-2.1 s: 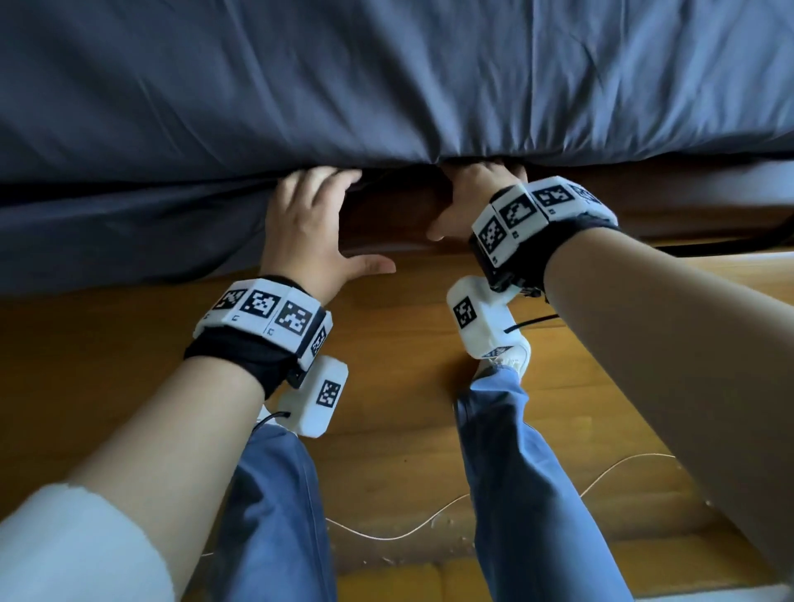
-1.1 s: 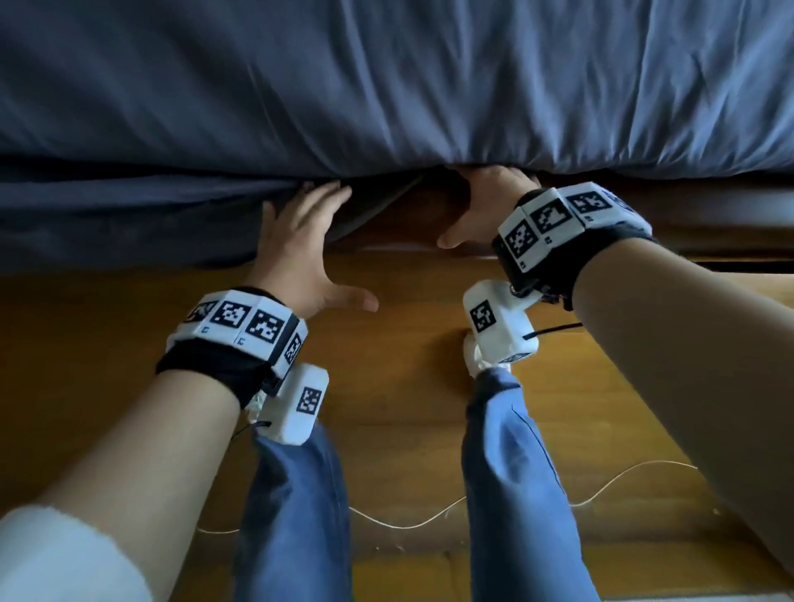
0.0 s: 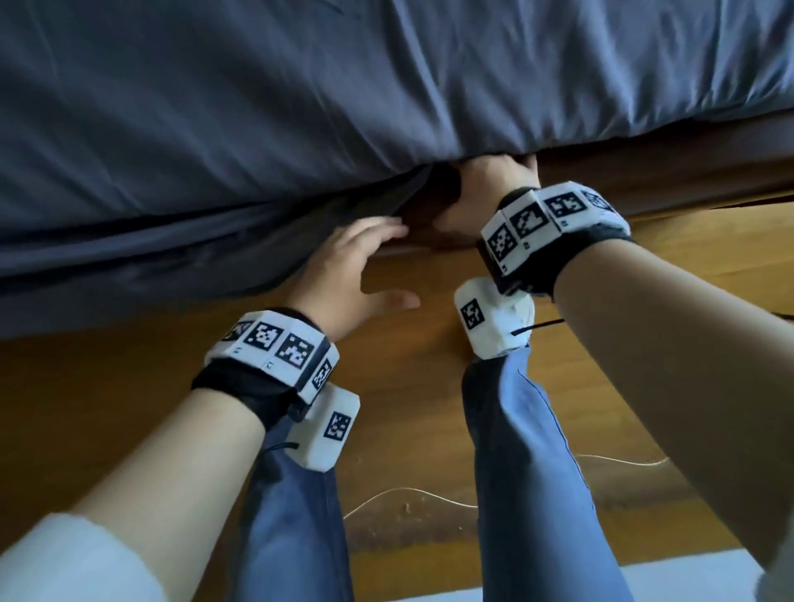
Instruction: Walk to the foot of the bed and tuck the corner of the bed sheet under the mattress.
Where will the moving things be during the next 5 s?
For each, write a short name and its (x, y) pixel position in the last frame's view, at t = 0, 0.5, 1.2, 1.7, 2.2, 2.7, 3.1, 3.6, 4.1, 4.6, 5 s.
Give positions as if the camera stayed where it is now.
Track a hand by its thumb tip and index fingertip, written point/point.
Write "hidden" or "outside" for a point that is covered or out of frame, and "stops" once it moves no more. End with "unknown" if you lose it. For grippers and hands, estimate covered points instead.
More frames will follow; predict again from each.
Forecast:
dark gray bed sheet: (378, 97) (415, 88) (349, 79) (363, 71) (318, 76) (299, 92) (236, 114) (209, 117) (191, 128) (160, 128) (174, 125)
left hand: (431, 296)/(408, 225) (441, 259)/(402, 187) (401, 319)/(381, 206) (393, 275)/(365, 191) (343, 308)/(306, 188) (342, 279)/(313, 194) (277, 324)/(230, 207) (276, 321)/(218, 203) (275, 301)/(229, 204) (240, 308)/(217, 212) (245, 319)/(201, 209)
right hand: (441, 218)/(443, 172) (458, 249)/(454, 167) (410, 248)/(420, 182) (418, 245)/(413, 161) (374, 244)/(384, 187) (366, 284)/(350, 190) (295, 249)/(306, 188) (294, 258)/(307, 177) (280, 274)/(279, 196) (255, 257)/(272, 205) (270, 272)/(266, 183)

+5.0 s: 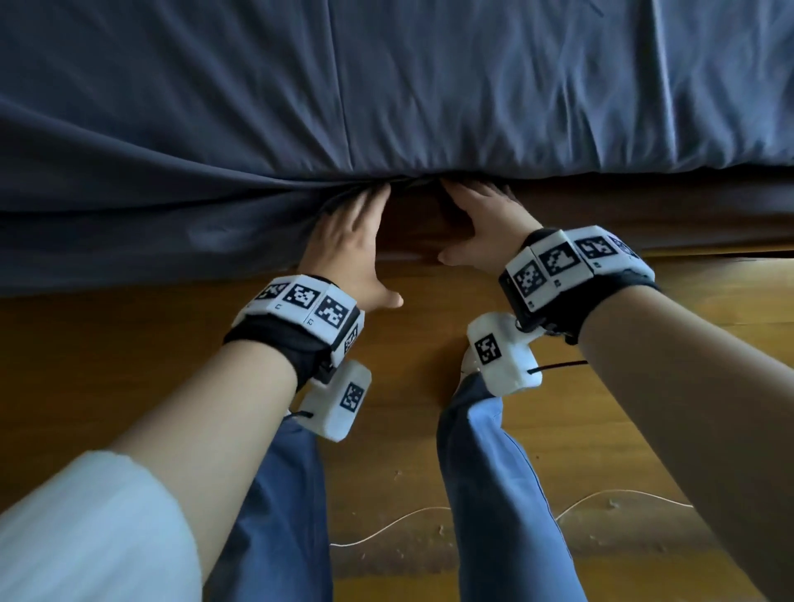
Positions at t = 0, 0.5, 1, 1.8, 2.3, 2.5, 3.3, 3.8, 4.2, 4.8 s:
dark gray bed sheet: (391, 97) (377, 81) (308, 90) (275, 82) (249, 112) (240, 110) (177, 105) (161, 100) (6, 65) hidden
left hand: (402, 296)/(382, 182) (396, 266)/(388, 171) (331, 283)/(314, 185) (312, 280)/(297, 187) (267, 281)/(253, 198) (269, 267)/(258, 203) (239, 294)/(233, 196) (222, 264)/(237, 186) (163, 279)/(172, 210) unknown
right hand: (436, 252)/(444, 166) (420, 259)/(420, 175) (370, 235)/(390, 174) (332, 252)/(341, 171) (318, 257)/(335, 181) (322, 275)/(312, 195) (281, 270)/(292, 179) (264, 250)/(272, 178) (230, 259)/(261, 210) unknown

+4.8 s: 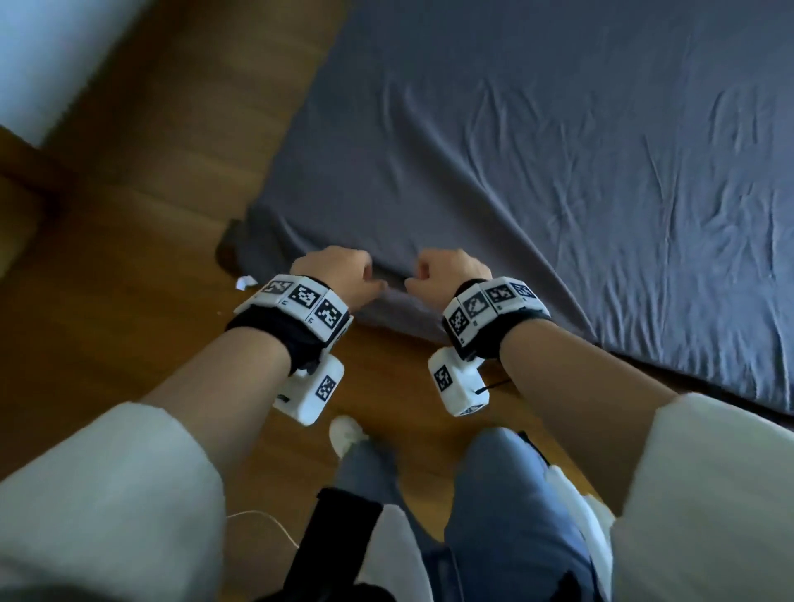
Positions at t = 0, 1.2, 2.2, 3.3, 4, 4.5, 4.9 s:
dark gray bed sheet: (546, 168) (546, 168) (366, 233) (377, 232) (385, 235) (374, 243) (387, 238)
left hand: (388, 279)/(366, 283) (190, 168)/(173, 176) (266, 237)/(259, 243) (285, 239)/(277, 246) (277, 249)/(294, 241) stops
right hand: (409, 281)/(421, 284) (249, 178)/(255, 180) (273, 264)/(290, 256) (262, 273)/(265, 266) (298, 274)/(322, 251) (280, 286)/(299, 269) (315, 277)/(337, 260)

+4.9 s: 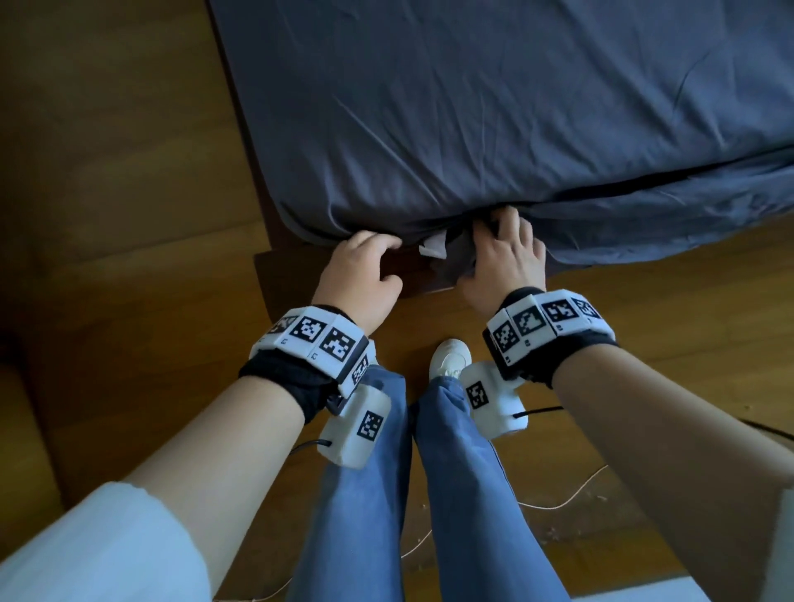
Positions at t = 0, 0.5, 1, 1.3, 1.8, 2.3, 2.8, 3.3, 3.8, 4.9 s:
dark gray bed sheet: (509, 118) (516, 114) (536, 132) (525, 124) (539, 118) (538, 117) (534, 109) (577, 99) (578, 93) (583, 88)
left hand: (384, 270)/(397, 231) (400, 270)/(400, 217) (396, 274)/(402, 213) (433, 272)/(436, 226) (449, 281)/(449, 217) (449, 250)/(453, 217) (431, 287)/(448, 230) (465, 268)/(459, 211) (463, 259)/(458, 208) (513, 239)/(516, 200)
right hand: (462, 271)/(473, 217) (469, 262)/(468, 207) (497, 299)/(478, 227) (490, 254)/(483, 214) (490, 267)/(481, 208) (497, 275)/(481, 206) (487, 269)/(475, 226) (551, 271)/(526, 213) (586, 253)/(578, 194) (569, 254)/(549, 195)

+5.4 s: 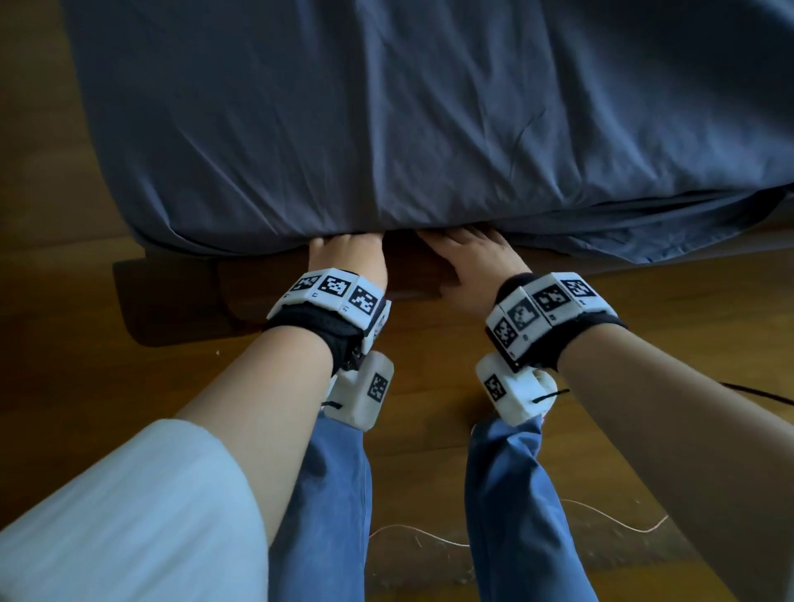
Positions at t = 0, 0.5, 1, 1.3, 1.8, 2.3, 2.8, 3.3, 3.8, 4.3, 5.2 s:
dark gray bed sheet: (440, 118) (444, 127) (468, 124) (467, 134) (458, 127) (425, 141) (469, 122) (509, 120) (630, 103) (634, 93) (690, 81)
left hand: (364, 252)/(383, 235) (373, 259)/(385, 238) (411, 277)/(430, 223) (418, 270)/(425, 220) (382, 281)/(389, 225) (323, 283)/(323, 234) (337, 293)/(326, 238) (465, 286)/(403, 230) (595, 274)/(578, 198) (640, 283)/(597, 201) (668, 266)/(609, 194)
right hand: (440, 283)/(419, 219) (501, 266)/(510, 213) (507, 280)/(517, 211) (508, 282)/(507, 210) (496, 274)/(498, 210) (472, 274)/(503, 202) (502, 275)/(513, 203) (575, 297)/(593, 226) (655, 272)/(666, 193) (645, 249)/(639, 206) (709, 227)/(719, 190)

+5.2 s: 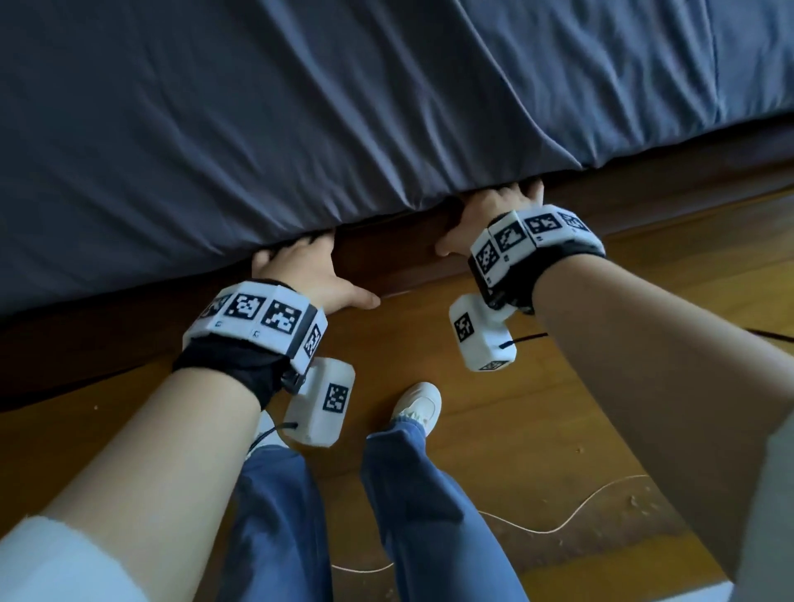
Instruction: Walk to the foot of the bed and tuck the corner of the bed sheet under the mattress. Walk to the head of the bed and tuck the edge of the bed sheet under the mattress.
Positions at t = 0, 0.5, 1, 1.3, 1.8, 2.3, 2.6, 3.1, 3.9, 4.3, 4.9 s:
dark gray bed sheet: (360, 109) (400, 105) (380, 117) outside stops
left hand: (379, 295)/(334, 225) (426, 284)/(406, 209) (431, 285)/(405, 209) (380, 323)/(365, 304) unknown
right hand: (438, 246)/(457, 205) (516, 244)/(533, 176) (492, 251)/(511, 184) (448, 302)/(451, 285) unknown

